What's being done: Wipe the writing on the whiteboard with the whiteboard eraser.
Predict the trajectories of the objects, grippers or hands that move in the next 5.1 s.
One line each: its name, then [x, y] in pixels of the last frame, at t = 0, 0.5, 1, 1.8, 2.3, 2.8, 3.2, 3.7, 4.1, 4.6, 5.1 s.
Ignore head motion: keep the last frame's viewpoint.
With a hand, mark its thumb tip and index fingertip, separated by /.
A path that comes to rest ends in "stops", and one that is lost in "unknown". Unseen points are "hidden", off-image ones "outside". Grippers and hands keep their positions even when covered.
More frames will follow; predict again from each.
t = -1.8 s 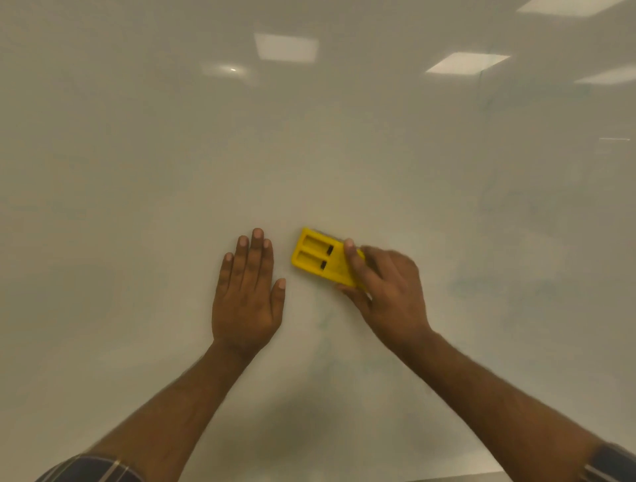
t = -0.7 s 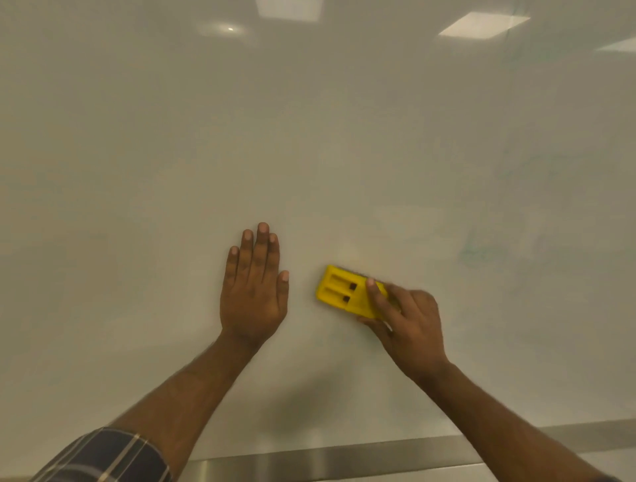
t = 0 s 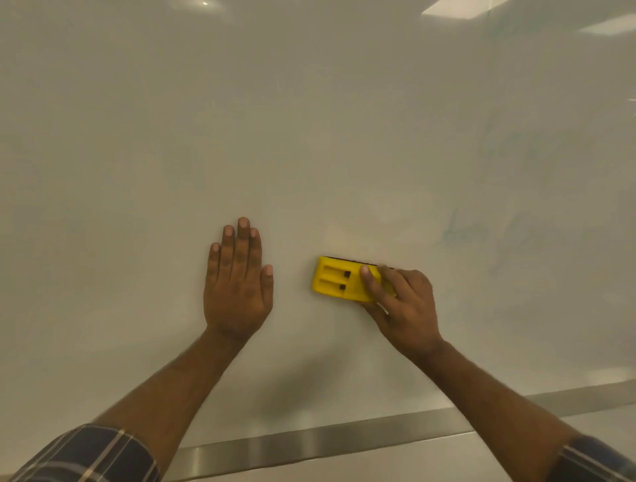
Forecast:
yellow whiteboard eraser: [356, 281] [378, 345] [372, 243] [508, 139] [546, 88] outside outside [551, 38] [563, 32] [601, 68] [614, 91]
left hand: [262, 262]/[245, 226] [265, 275]/[249, 239] [272, 279]/[251, 242] [357, 145]/[344, 77] [437, 32]/outside [437, 29]/outside [434, 38]/outside [431, 58]/outside [428, 66]/outside [430, 88]/[417, 20] [429, 107]/[417, 44]
right hand: [363, 292]/[369, 263] [394, 341]/[378, 325] [381, 257]/[388, 221] [501, 163]/[539, 112] [541, 117]/[555, 68] [523, 13]/outside [590, 7]/outside [568, 58]/[594, 2] [556, 75]/[579, 21] [585, 81]/[619, 39] [603, 109]/[629, 72]

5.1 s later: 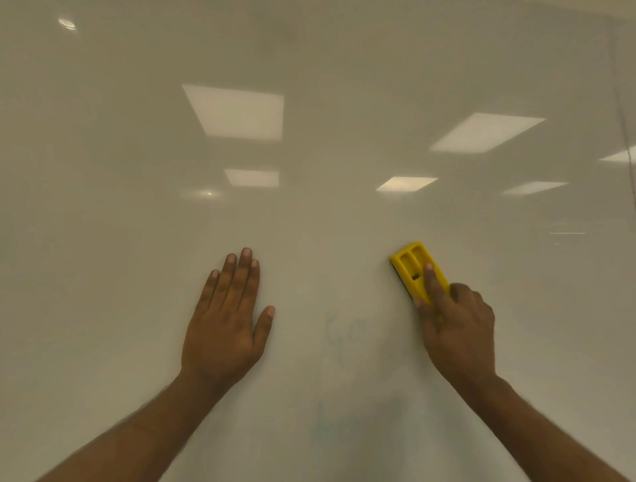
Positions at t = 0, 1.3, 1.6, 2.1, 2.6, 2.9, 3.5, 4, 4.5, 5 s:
yellow whiteboard eraser: [423, 282] [372, 300] [344, 416] [327, 417] [354, 375] [394, 481] [454, 462] [448, 478] [411, 439] [389, 432]
left hand: [265, 305]/[247, 261] [271, 355]/[252, 311] [269, 372]/[254, 328] [266, 404]/[251, 362] [267, 431]/[252, 387] [267, 440]/[250, 396] [265, 445]/[246, 400] [269, 448]/[249, 402] [274, 453]/[253, 409] [273, 470]/[255, 424]
right hand: [418, 298]/[431, 267] [377, 319]/[390, 283] [365, 432]/[358, 390] [343, 436]/[343, 395] [362, 402]/[367, 361] outside/[402, 452] outside/[469, 442] outside/[471, 455] [423, 463]/[433, 425] [394, 465]/[404, 428]

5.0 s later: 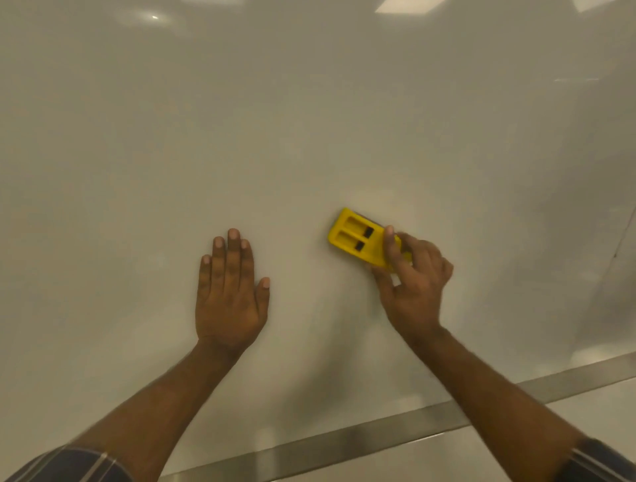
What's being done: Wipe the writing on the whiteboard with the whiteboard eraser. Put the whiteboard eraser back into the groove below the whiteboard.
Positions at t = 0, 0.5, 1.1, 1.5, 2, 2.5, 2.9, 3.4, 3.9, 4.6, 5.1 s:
yellow whiteboard eraser: [370, 241] [389, 300] [448, 287] [423, 342] [372, 355] [333, 293] [253, 341] [82, 405] [22, 468] outside outside
left hand: [260, 275]/[236, 238] [262, 285]/[242, 249] [267, 293]/[244, 258] [268, 295]/[244, 260] [270, 299]/[247, 264] [270, 304]/[252, 268] [207, 351]/[191, 299] [58, 425]/[65, 380] outside/[3, 444] outside outside
right hand: [373, 267]/[385, 237] [402, 309]/[403, 285] [444, 309]/[468, 286] [407, 351]/[434, 347] [380, 366]/[397, 341] [325, 309]/[353, 290] [252, 361]/[272, 318] [85, 430]/[104, 382] outside/[59, 437] outside outside

